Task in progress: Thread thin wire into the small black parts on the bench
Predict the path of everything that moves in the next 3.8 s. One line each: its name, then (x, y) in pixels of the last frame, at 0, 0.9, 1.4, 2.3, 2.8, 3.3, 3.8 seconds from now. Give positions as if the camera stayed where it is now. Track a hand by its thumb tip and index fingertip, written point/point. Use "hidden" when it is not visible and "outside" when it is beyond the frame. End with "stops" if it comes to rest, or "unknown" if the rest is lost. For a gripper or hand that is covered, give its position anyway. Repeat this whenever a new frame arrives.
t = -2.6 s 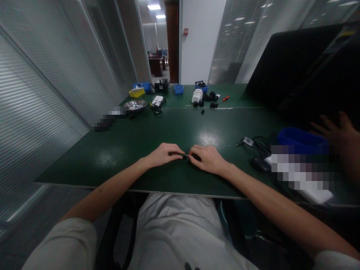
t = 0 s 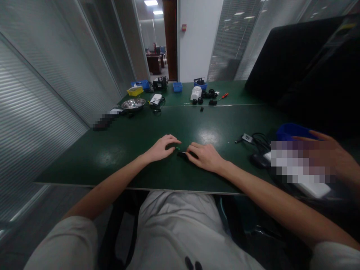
small black part: (180, 154) (172, 149) (90, 142) hidden hidden hidden hidden
left hand: (176, 149)/(183, 145) (170, 149)/(175, 146) (89, 144)/(85, 142) (86, 143)/(84, 141) (85, 145)/(86, 142) (86, 145)/(87, 143) (85, 143)/(83, 144)

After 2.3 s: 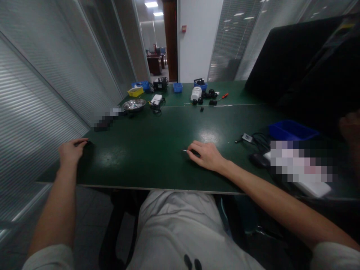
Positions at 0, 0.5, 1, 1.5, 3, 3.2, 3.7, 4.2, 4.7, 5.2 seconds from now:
left hand: (87, 143)/(85, 141) (86, 145)/(87, 142) (87, 145)/(88, 143) (87, 143)/(84, 144) (178, 157)/(176, 156) (182, 160)/(180, 158) (181, 159)/(182, 154) stops

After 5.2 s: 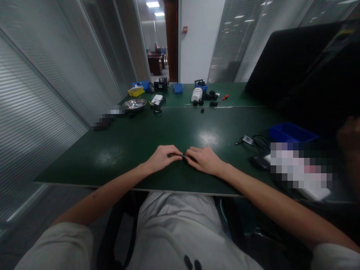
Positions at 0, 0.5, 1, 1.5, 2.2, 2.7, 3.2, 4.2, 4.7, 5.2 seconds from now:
small black part: (183, 157) (180, 158) (180, 158) (180, 154) (110, 139) (94, 142) hidden hidden hidden hidden
left hand: (182, 159)/(183, 157) (180, 154)/(180, 153) (178, 158)/(183, 153) (178, 157)/(182, 151) (111, 141)/(108, 137) (94, 141)/(92, 142) (90, 141)/(89, 142) stops

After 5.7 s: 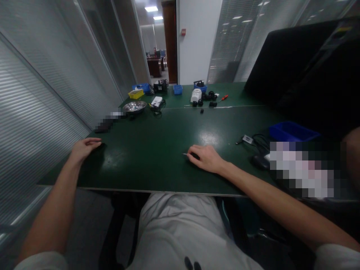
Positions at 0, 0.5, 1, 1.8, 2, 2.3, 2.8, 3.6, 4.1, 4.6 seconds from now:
left hand: (106, 143)/(103, 140) (181, 155)/(182, 154) (180, 155)/(183, 154) (180, 158)/(181, 155) (180, 158)/(181, 155) (180, 157)/(182, 154) (180, 157)/(183, 154) (180, 155)/(184, 152) (180, 153)/(185, 150) (181, 155)/(186, 153)

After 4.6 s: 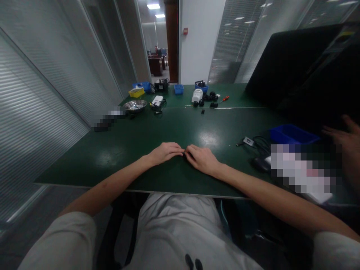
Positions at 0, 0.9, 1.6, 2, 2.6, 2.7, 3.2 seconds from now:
left hand: (181, 155)/(186, 154) (180, 154)/(186, 151) (181, 152)/(185, 151) (182, 155)/(185, 154) (182, 151)/(184, 150) stops

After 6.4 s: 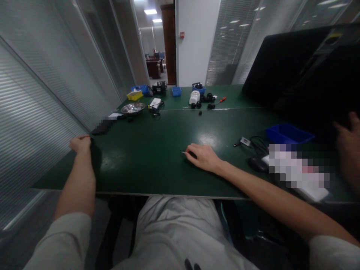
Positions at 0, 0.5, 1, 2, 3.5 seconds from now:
left hand: (89, 139)/(91, 137) (168, 148)/(170, 144) (180, 156)/(180, 155) (177, 158)/(180, 155) (175, 153)/(183, 150)

